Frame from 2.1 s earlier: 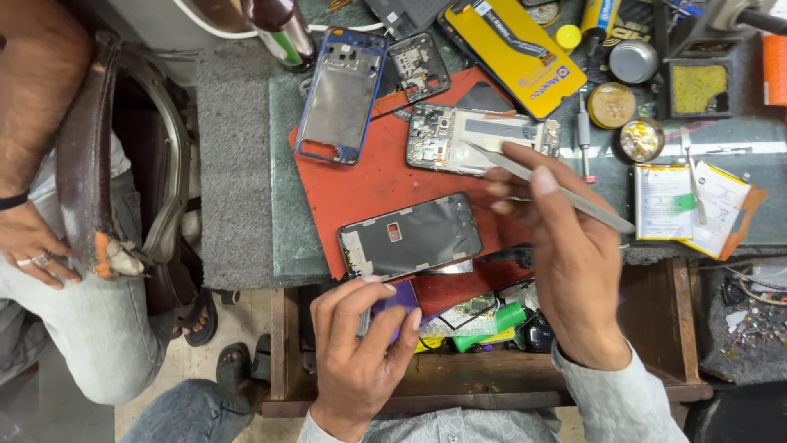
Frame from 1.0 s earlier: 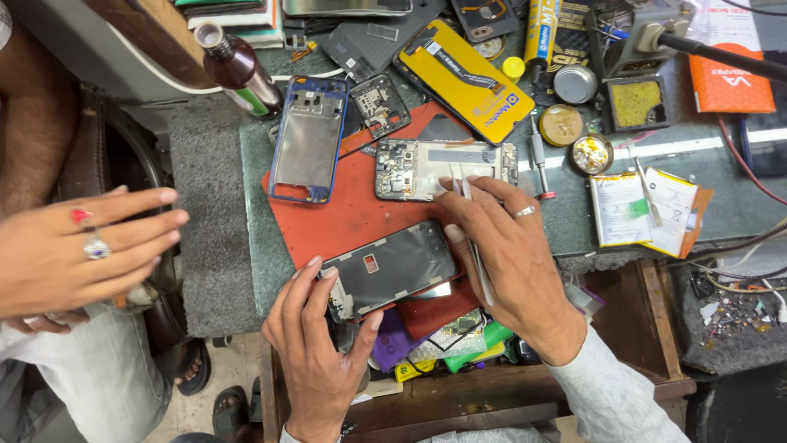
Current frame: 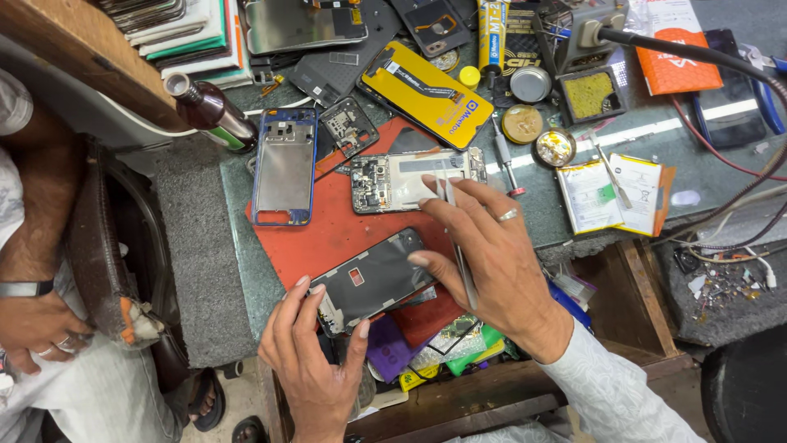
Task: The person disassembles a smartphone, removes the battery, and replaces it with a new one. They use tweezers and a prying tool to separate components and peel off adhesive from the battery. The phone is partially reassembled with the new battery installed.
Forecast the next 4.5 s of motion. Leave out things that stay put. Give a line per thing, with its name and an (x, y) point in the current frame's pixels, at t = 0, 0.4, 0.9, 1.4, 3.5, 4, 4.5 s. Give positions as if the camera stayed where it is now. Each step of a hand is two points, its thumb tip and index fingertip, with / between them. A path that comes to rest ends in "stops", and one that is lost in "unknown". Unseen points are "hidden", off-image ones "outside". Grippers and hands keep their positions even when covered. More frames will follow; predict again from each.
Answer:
metal tweezers: (457, 242) (495, 187) (476, 190) (456, 162) hidden (374, 237) (419, 325)
black phone body with taped edges: (373, 279) (376, 286) (371, 291) (370, 286) (353, 303) (356, 307) (340, 308)
opened phone with yellow-edged battery: hidden hidden hidden hidden hidden (269, 229) outside
left hand: (367, 323)/(317, 291) (371, 331)/(321, 301) (367, 337)/(320, 307) (365, 331)/(319, 301) (347, 349)/(306, 318) (350, 351)/(307, 321) (337, 354)/(268, 322)
right hand: (415, 258)/(428, 199) (428, 212)/(461, 141) (410, 189)/(451, 116) (393, 186)/(437, 104) unknown

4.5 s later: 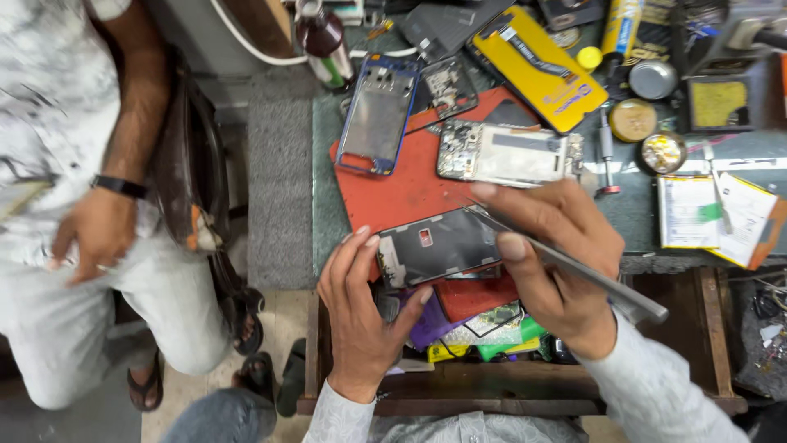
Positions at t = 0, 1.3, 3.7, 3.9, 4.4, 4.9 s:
metal tweezers: (572, 265) (395, 250) hidden (562, 287) (532, 252) (474, 255)
black phone body with taped edges: (439, 246) (407, 219) (414, 242) (414, 242) (424, 245) (416, 253)
left hand: (428, 289)/(372, 240) (380, 269)/(317, 181) (370, 307)/(367, 310) (344, 290)/(338, 295) (409, 291)/(371, 220) (415, 305)/(365, 249)
right hand: (494, 227)/(489, 186) (377, 242)/(368, 220) unknown

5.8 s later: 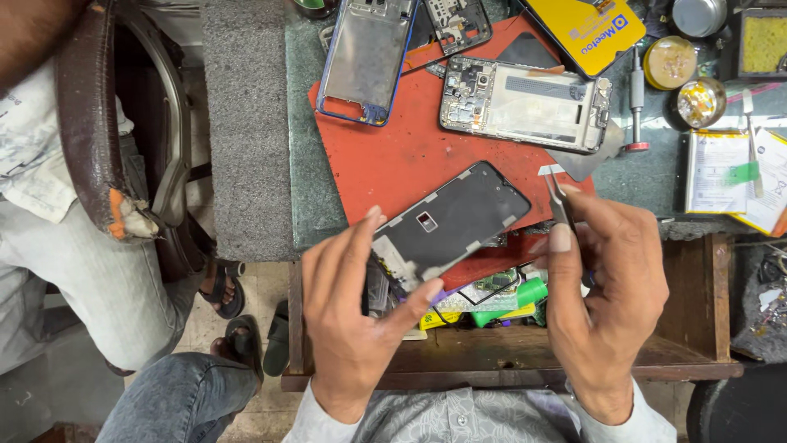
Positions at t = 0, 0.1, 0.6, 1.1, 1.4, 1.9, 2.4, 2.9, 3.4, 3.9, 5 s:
metal tweezers: (563, 221) (560, 231) (511, 221) (504, 203) (498, 193) (452, 172) (409, 216) (374, 221) (365, 238) hidden (420, 252)
black phone body with taped edges: (448, 226) (449, 222) (441, 220) (433, 211) (432, 209) (428, 209) (431, 205) (432, 206) (426, 206) (432, 212) (447, 213)
left hand: (433, 277)/(372, 214) (442, 277)/(381, 216) (431, 280)/(381, 221) (424, 270)/(375, 210) (423, 267)/(374, 206) (420, 269)/(368, 206) (411, 267)/(355, 204) (407, 268)/(349, 201) (394, 268)/(324, 195) (417, 278)/(330, 198) (432, 281)/(356, 199)
right hand: (560, 229)/(568, 196) (551, 222)/(558, 198) (505, 223)/(512, 192) (490, 195)/(488, 166) (491, 195)/(486, 160) (460, 209)/(454, 178) (418, 238)/(409, 204) (398, 257)/(387, 226) (376, 281)/(362, 249) (417, 297)/(394, 267) (459, 286)/(437, 256)

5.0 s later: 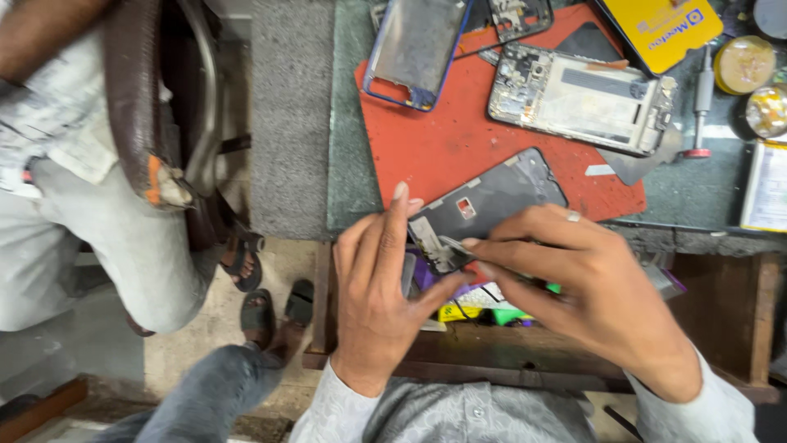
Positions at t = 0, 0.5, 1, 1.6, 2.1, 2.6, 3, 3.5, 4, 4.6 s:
metal tweezers: (457, 246) (517, 318) (716, 292) (664, 257) (669, 254) (668, 267) (669, 276) (626, 310) (673, 286) (646, 294)
black phone body with taped edges: (487, 209) (503, 203) (503, 203) (518, 197) (524, 195) (530, 198) (530, 204) (531, 214) stops
left hand: (466, 277)/(398, 188) (504, 301)/(489, 288) (501, 244)/(489, 227) (527, 243)/(516, 156) (534, 244)/(527, 153) (534, 246)/(530, 160) (527, 248)/(530, 171) (521, 249)/(532, 185) (502, 249)/(530, 197) (503, 246)/(533, 188)
right hand: (495, 285)/(476, 252) (534, 330)/(514, 308) (623, 268)/(626, 246) (614, 214)/(629, 208) (615, 209)/(631, 203) (612, 220)/(631, 216) (611, 230)/(630, 228) (575, 260)/(592, 259) (594, 245)/(611, 243) (600, 245)/(614, 242)

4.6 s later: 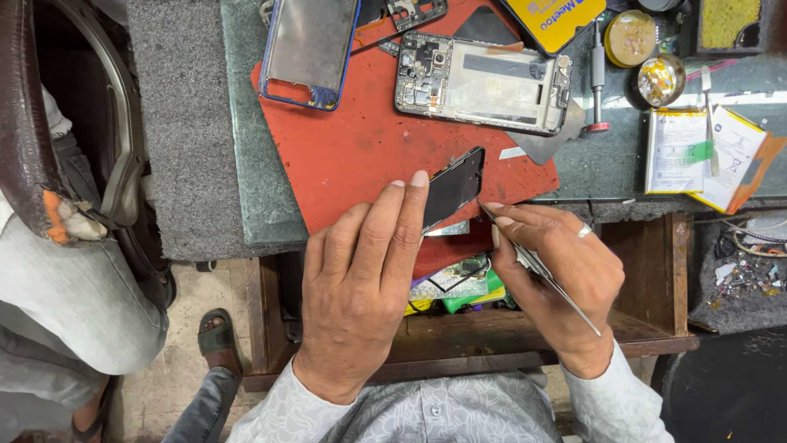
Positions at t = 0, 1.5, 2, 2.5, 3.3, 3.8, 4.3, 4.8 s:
metal tweezers: (541, 271) (548, 267) (543, 274) (510, 290) (452, 331) (468, 316) (436, 322) (453, 314)
black phone body with taped edges: (430, 202) hidden (433, 202) (429, 201) (398, 212) (383, 218) stops
right hand: (498, 228)/(507, 223) (501, 225)/(511, 216) (494, 231)/(505, 227) (462, 253)/(476, 249) (402, 291)/(410, 283) (417, 282)/(429, 279) (382, 306)/(386, 294) (395, 299)/(391, 287)

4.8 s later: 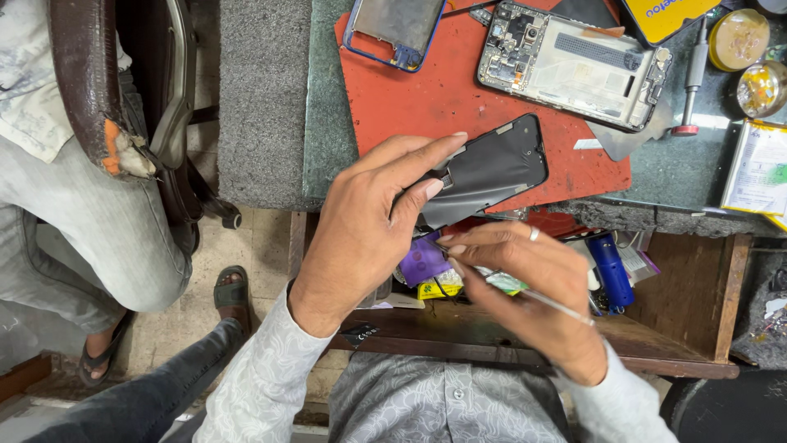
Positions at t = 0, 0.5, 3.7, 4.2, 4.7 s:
metal tweezers: (523, 289) (552, 268) outside stops
black phone body with taped edges: (470, 177) (471, 167) (524, 167) (545, 162) (529, 146)
left hand: (436, 186)/(462, 133) (433, 174)/(460, 110) (537, 222)/(523, 117) (551, 207)/(527, 102) (460, 124)/(563, 92)
right hand: (459, 267)/(460, 254) (495, 271)/(489, 251) outside outside/(592, 386) (662, 253)/(657, 242)

